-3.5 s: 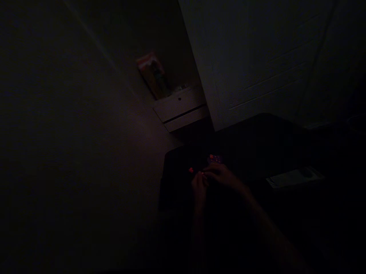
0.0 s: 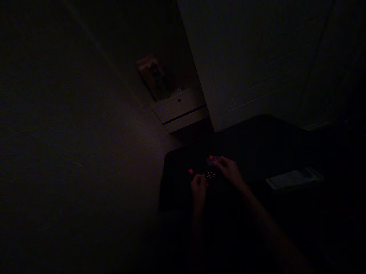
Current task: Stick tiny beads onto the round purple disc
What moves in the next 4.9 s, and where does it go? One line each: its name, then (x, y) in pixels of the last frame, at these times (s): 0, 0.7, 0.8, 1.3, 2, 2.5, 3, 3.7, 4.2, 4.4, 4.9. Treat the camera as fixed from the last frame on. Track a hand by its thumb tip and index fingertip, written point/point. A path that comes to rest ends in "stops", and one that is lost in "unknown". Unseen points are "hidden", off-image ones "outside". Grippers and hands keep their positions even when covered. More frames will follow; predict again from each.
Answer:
right hand: (214, 162)/(216, 165) (216, 160)/(213, 163) (215, 161)/(213, 165) (211, 167)/(211, 168) (211, 173)/(207, 172) (208, 171)/(205, 170) (206, 175)/(204, 175) (207, 176)/(205, 177) (209, 169)/(208, 171) (208, 169)/(207, 170) (210, 165)/(209, 164)

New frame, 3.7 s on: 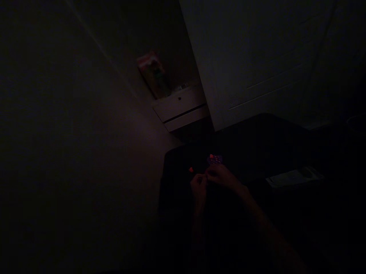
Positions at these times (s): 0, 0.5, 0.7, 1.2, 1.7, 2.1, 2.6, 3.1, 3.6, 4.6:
tiny shiny bead: hidden (207, 170) (207, 170) (209, 164) (211, 162) (212, 161) (212, 161) hidden hidden hidden
left hand: (206, 176)/(206, 179) (204, 172)/(205, 174) (207, 174)/(205, 175) (206, 174)/(206, 181) (202, 174)/(203, 176) (207, 177)/(205, 179) (199, 174)/(202, 177) (202, 175)/(201, 176) (199, 173)/(202, 178) (203, 174)/(204, 176)
right hand: (207, 176)/(206, 177) (209, 169)/(208, 171) (209, 169)/(208, 170) (210, 165)/(210, 164) (213, 162)/(212, 162) (212, 161)/(212, 162) (212, 162)/(212, 163) (212, 163)/(212, 164) (208, 170)/(205, 170) (203, 175)/(204, 175)

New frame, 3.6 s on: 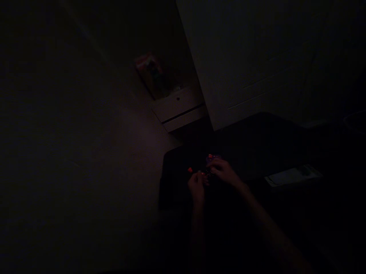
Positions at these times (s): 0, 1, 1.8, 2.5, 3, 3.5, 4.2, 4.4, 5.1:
left hand: (200, 170)/(204, 175) (204, 171)/(205, 174) (202, 173)/(202, 175) (203, 172)/(203, 174) (206, 175)/(204, 175) (204, 173)/(205, 175) (205, 173)/(206, 176) (205, 173)/(205, 175) (201, 171)/(205, 177)
right hand: (210, 167)/(207, 167) (205, 173)/(206, 172) (212, 162)/(210, 162) (211, 164)/(210, 165) (211, 164)/(210, 166) (212, 164)/(210, 166) (211, 165)/(210, 169) (212, 164)/(211, 169) (210, 167)/(210, 171)

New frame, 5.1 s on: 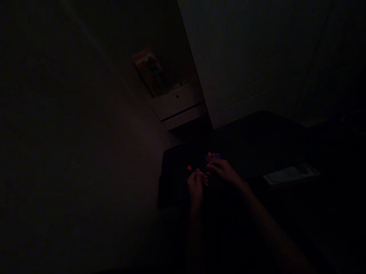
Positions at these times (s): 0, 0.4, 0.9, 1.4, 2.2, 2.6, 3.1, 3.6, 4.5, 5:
left hand: (199, 169)/(203, 176) (204, 171)/(202, 176) (203, 171)/(204, 175) (206, 172)/(204, 174) (206, 171)/(204, 173) (209, 173)/(205, 175) (208, 172)/(205, 177) (207, 173)/(204, 175) (205, 172)/(203, 171) (200, 172)/(198, 169)
right hand: (208, 166)/(208, 169) (206, 167)/(210, 169) (208, 163)/(211, 169) (210, 163)/(206, 160) (210, 163)/(206, 159) (210, 167)/(207, 162) (209, 165)/(207, 164) (209, 168)/(207, 165) (209, 165)/(208, 166) (204, 166)/(203, 167)

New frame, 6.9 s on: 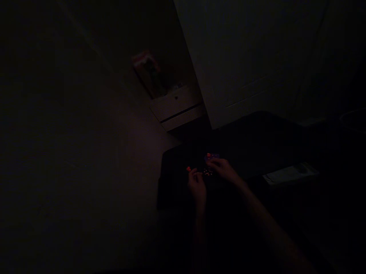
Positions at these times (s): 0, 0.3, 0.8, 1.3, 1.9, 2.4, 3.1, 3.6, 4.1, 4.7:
left hand: (198, 173)/(196, 170) (199, 173)/(197, 170) (199, 173)/(198, 170) (200, 173)/(199, 170) (209, 172)/(206, 169) (209, 174)/(210, 171) (200, 171)/(202, 174) (204, 170)/(205, 175) (205, 172)/(204, 174) (200, 173)/(201, 176)
right hand: (208, 163)/(207, 165) (207, 165)/(206, 166) (206, 170)/(204, 167) (210, 163)/(206, 157) (206, 154)/(206, 156) (204, 155)/(201, 158) (202, 173)/(199, 173) (207, 172)/(206, 174) (206, 173)/(205, 174) (215, 157)/(213, 159)

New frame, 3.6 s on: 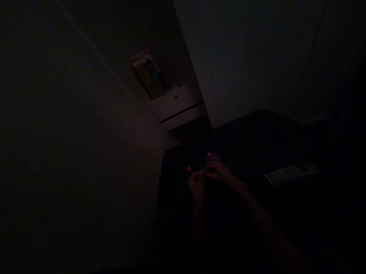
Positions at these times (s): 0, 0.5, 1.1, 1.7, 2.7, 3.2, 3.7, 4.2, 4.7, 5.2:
right hand: (205, 172)/(204, 174) (204, 173)/(203, 173) (213, 157)/(212, 159) (205, 167)/(205, 167) (207, 166)/(207, 167) (208, 158)/(209, 162) (207, 161)/(206, 163) (210, 157)/(211, 161) (208, 162)/(209, 162) (207, 161)/(206, 159)

